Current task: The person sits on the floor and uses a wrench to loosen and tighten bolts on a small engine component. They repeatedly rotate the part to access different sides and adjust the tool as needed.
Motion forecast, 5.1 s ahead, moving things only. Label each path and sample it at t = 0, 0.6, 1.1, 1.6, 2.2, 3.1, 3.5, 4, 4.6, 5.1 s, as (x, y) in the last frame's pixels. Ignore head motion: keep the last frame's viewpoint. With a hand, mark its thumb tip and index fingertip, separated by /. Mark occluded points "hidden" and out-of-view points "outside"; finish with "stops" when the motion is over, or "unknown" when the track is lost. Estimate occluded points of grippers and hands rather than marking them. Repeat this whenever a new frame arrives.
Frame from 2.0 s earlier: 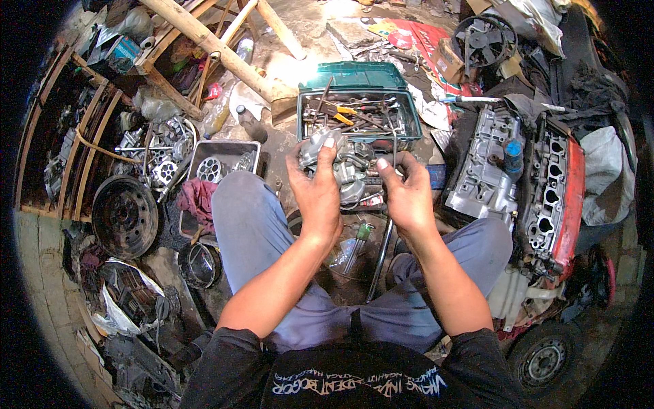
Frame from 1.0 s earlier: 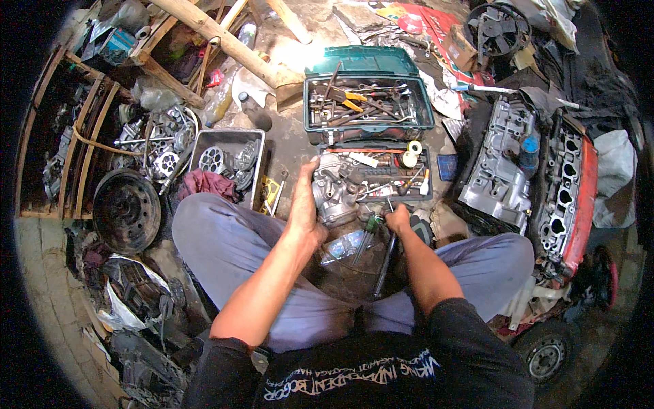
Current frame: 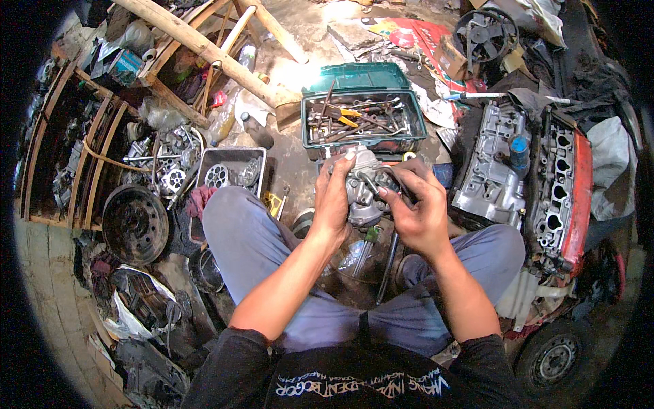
silver carburetor: (366, 186) (373, 185) (348, 172) (356, 186) (358, 173) (366, 169) (357, 169) (359, 174) (366, 177) (364, 177)
small L-shaped hex wrench: hidden (394, 184) (403, 192) hidden hidden hidden hidden (384, 202) (386, 206) (388, 210)
left hand: (346, 155)/(361, 153) (365, 151)/(380, 154) (350, 185)/(318, 142) (374, 208)/(329, 159) (362, 179)/(336, 139) (344, 151)/(350, 141) (327, 156)/(323, 131) (322, 153)/(357, 145) (333, 158)/(375, 154) (330, 159)/(372, 152)
right hand: (385, 194)/(389, 169) (397, 197)/(397, 175) (393, 198)/(407, 169) (386, 203)/(398, 174) (380, 197)/(391, 183) (392, 206)/(405, 169) (378, 205)/(394, 176) (371, 212)/(388, 187) (378, 219)/(377, 189) (372, 219)/(383, 190)

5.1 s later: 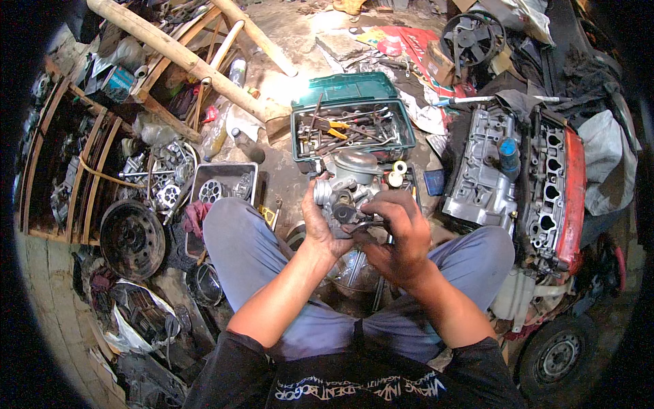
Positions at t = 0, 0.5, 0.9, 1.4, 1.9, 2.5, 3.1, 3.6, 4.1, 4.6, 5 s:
silver carburetor: (347, 191) (346, 189) (332, 186) (327, 184) (333, 180) (337, 181) (334, 181) (332, 193) (340, 215) (332, 205) (345, 186)
small L-shaped hex wrench: (371, 223) (367, 217) (369, 208) (363, 195) (392, 185) (371, 188) (362, 193) (397, 212) (392, 235) hidden hidden
hammer with metal handle: (379, 290) (379, 290) (379, 290) (379, 290) (379, 290) (379, 290) (379, 290) (379, 290) (379, 290) (385, 235) (367, 225)
left hand: (315, 175)/(356, 166) (312, 173)/(347, 167) (291, 174)/(309, 162) (296, 180)/(297, 165) (305, 168)/(306, 157) (309, 166)/(313, 158) (305, 167)/(305, 159) (320, 178)/(317, 174) (339, 204)/(333, 201) (321, 196)/(328, 191) (331, 179)/(328, 160)
right hand: (356, 232)/(365, 204) (357, 226)/(369, 202) (369, 210)/(373, 187) (355, 202)/(366, 197) (368, 189)/(375, 183) (359, 198)/(368, 174) (357, 196)/(360, 175) (394, 215)/(396, 212) (383, 243)/(391, 240) (383, 252)/(391, 249) (410, 207)/(416, 204)

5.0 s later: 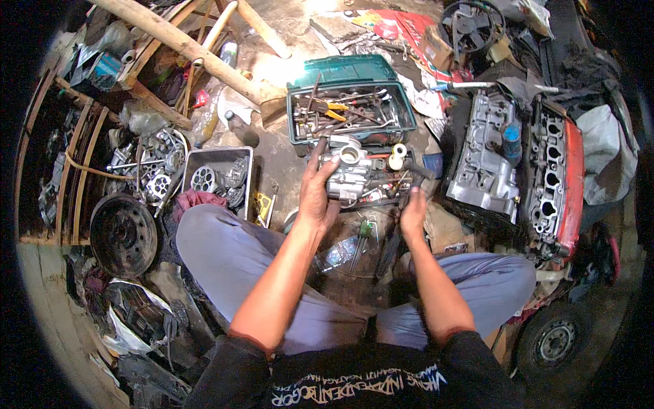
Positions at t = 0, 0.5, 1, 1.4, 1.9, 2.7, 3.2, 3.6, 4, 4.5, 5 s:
silver carburetor: (347, 169) (308, 172) (309, 175) (307, 172) (311, 177) (316, 177) (314, 174) (325, 181) (322, 182) (327, 189) (328, 187)
hammer with metal handle: (405, 210) (303, 298) (281, 305) (332, 276) (401, 239) (435, 280) (412, 259) (415, 269) (409, 287) (380, 271) (417, 282)
left hand: (334, 162)/(328, 141) (321, 166)/(296, 143) (320, 170)/(298, 150) (317, 168)/(295, 147) (309, 164)/(293, 149) (295, 161)/(311, 153) (275, 153)/(310, 144) (290, 152)/(324, 144) (272, 154)/(323, 149) (288, 155)/(318, 156) (286, 158)/(315, 159)
right hand: (411, 190)/(416, 187) (379, 224)/(381, 195) (368, 221)/(371, 191) (369, 216)/(373, 188) (394, 196)/(399, 175) (394, 186)/(388, 199) (394, 192)/(391, 183) (388, 210)/(386, 197) (376, 219)/(380, 202) stops

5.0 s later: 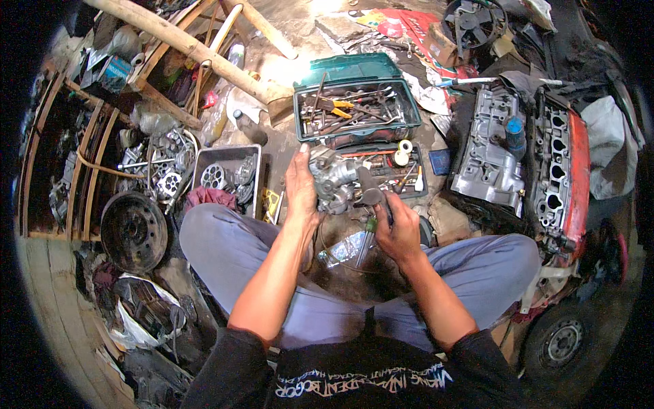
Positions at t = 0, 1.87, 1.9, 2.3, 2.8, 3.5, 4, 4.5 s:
silver carburetor: (335, 179) (309, 189) (308, 189) (317, 192) (322, 193) (325, 216) (325, 214) (313, 212)
hammer with metal handle: (378, 204) (404, 210) (404, 210) (408, 204) (406, 204) (405, 253) (392, 227) (402, 242)
left hand: (295, 151)/(323, 152) (283, 152)/(322, 152) (284, 153)/(321, 153) (292, 153)/(327, 155) (290, 161)/(333, 153) (307, 219)/(317, 176) (299, 210)/(311, 177) (283, 199)/(305, 174)
right hand: (383, 212)/(385, 192) (395, 214)/(402, 194) (394, 214)/(401, 193) (403, 203)/(404, 193) (402, 203)/(402, 195) (389, 248)/(399, 226) (392, 236)/(400, 217) (392, 239)/(405, 219)

